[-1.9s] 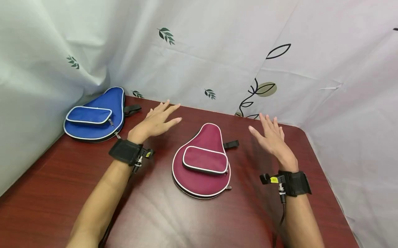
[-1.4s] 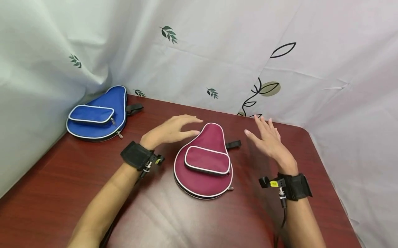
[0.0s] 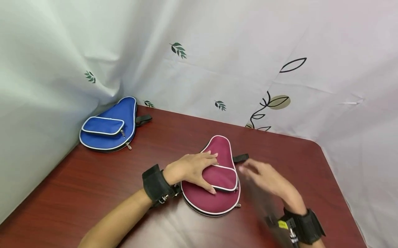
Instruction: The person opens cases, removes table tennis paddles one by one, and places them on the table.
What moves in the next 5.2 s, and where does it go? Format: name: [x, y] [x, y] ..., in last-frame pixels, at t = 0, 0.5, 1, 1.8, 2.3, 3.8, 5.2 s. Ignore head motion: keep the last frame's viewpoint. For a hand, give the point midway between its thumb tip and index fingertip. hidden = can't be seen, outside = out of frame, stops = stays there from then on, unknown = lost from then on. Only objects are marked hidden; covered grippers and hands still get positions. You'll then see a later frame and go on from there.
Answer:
maroon paddle case: [212, 178] [211, 174] [211, 173] [210, 169] [210, 169] [207, 166] [205, 166]
left hand: [217, 180] [217, 167] [217, 156] [214, 153] [214, 152] [201, 154] [197, 156]
right hand: [242, 172] [240, 203] [241, 202] [240, 204] [236, 207] [236, 199] [236, 197]

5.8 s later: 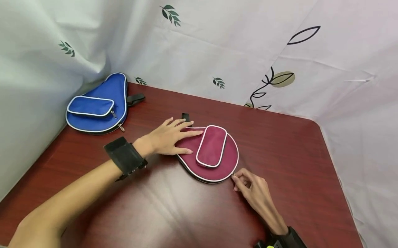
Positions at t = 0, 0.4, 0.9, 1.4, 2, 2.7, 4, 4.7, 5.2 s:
maroon paddle case: [203, 149] [202, 151] [200, 152] [201, 152] [199, 150] [203, 150] [208, 149] [210, 147] [212, 144]
left hand: [196, 143] [196, 147] [196, 144] [217, 155] [218, 147] [220, 140] [217, 133] [218, 130] [218, 126]
right hand: [236, 181] [236, 181] [236, 178] [236, 177] [235, 171] [234, 170] [228, 172] [223, 176] [220, 188]

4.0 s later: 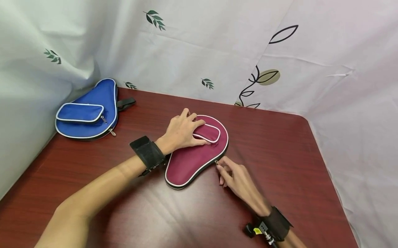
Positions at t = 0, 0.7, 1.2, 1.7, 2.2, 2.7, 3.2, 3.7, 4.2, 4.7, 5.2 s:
left hand: [207, 132] [207, 130] [207, 125] [199, 124] [197, 126] [196, 128] [198, 127] [199, 127] [224, 146] [224, 146] [201, 115]
right hand: [218, 170] [213, 174] [210, 186] [210, 187] [189, 196] [176, 184] [179, 183] [230, 144] [230, 149] stops

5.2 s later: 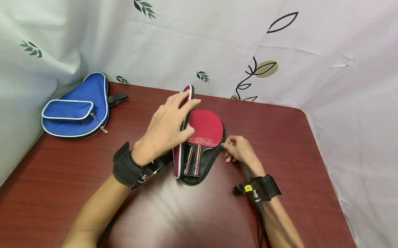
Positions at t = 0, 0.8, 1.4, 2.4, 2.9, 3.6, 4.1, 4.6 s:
maroon paddle case: [194, 141] [171, 143] stops
red table tennis paddle: [204, 135] [204, 135] [200, 135] [205, 135] [218, 127] [244, 116] [268, 112] [286, 114]
left hand: [195, 112] [123, 116] [127, 120] [126, 121] stops
right hand: [225, 147] [225, 148] [200, 149] [207, 153] [221, 147] [248, 133] [274, 129] [293, 131]

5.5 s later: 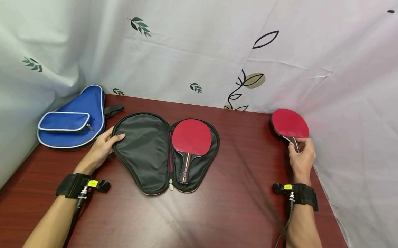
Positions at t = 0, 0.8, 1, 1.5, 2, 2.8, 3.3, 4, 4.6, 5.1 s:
right hand: [299, 142] [295, 143] [295, 144] [296, 140] [292, 137] [285, 129] [270, 127] [235, 131] [214, 144] [189, 157]

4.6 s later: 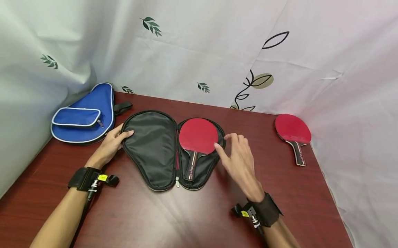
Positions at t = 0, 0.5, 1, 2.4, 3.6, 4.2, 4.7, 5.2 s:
red table tennis paddle: [197, 142] [197, 142] [198, 143] [208, 137] [245, 121] [253, 124] [257, 127] [258, 129]
right hand: [221, 143] [196, 155] [189, 160] [210, 154] [247, 136] [256, 136] [259, 138] [262, 140]

